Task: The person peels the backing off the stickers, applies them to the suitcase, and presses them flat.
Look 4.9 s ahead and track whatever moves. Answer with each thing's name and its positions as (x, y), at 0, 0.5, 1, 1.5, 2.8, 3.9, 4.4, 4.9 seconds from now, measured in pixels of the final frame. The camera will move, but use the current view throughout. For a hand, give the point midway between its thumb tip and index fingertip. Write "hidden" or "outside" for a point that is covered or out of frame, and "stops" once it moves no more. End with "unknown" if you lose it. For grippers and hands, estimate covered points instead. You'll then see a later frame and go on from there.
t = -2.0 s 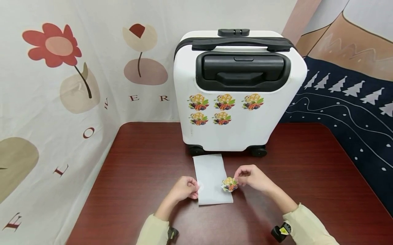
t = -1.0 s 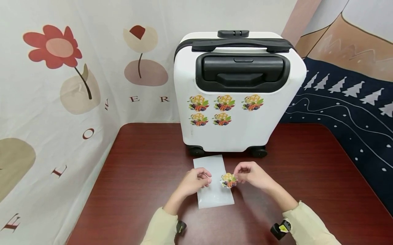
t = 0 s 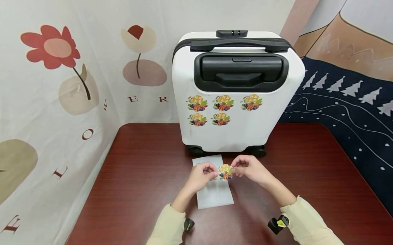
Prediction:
colorful fruit sticker: (225, 172) (225, 168) (231, 151) (241, 131) (246, 120) stops
left hand: (213, 173) (212, 169) (218, 152) (226, 132) (232, 121) (233, 121) (233, 125) (233, 127)
right hand: (227, 170) (228, 168) (234, 151) (244, 132) (249, 121) (250, 122) (249, 121) (240, 119)

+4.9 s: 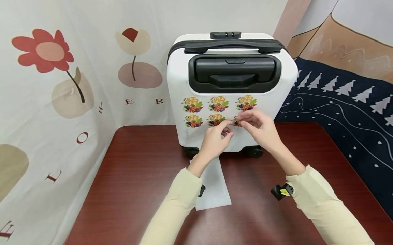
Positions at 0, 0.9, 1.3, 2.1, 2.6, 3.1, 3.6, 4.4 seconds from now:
right hand: (235, 119) (241, 120) (243, 124) (241, 126) (240, 125) (238, 124) (241, 130) (235, 129)

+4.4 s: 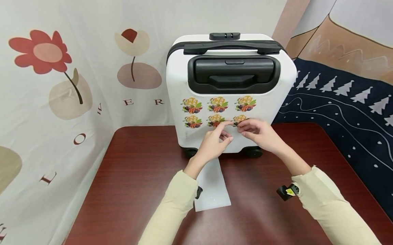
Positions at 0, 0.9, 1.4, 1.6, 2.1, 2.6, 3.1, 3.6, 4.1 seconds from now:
left hand: (228, 130) (228, 131) (228, 133) (228, 134) (228, 135) (223, 135) (196, 143) (171, 157) (171, 169)
right hand: (234, 130) (238, 123) (240, 125) (236, 123) (241, 122) (243, 123) (251, 132) (265, 144) (256, 163)

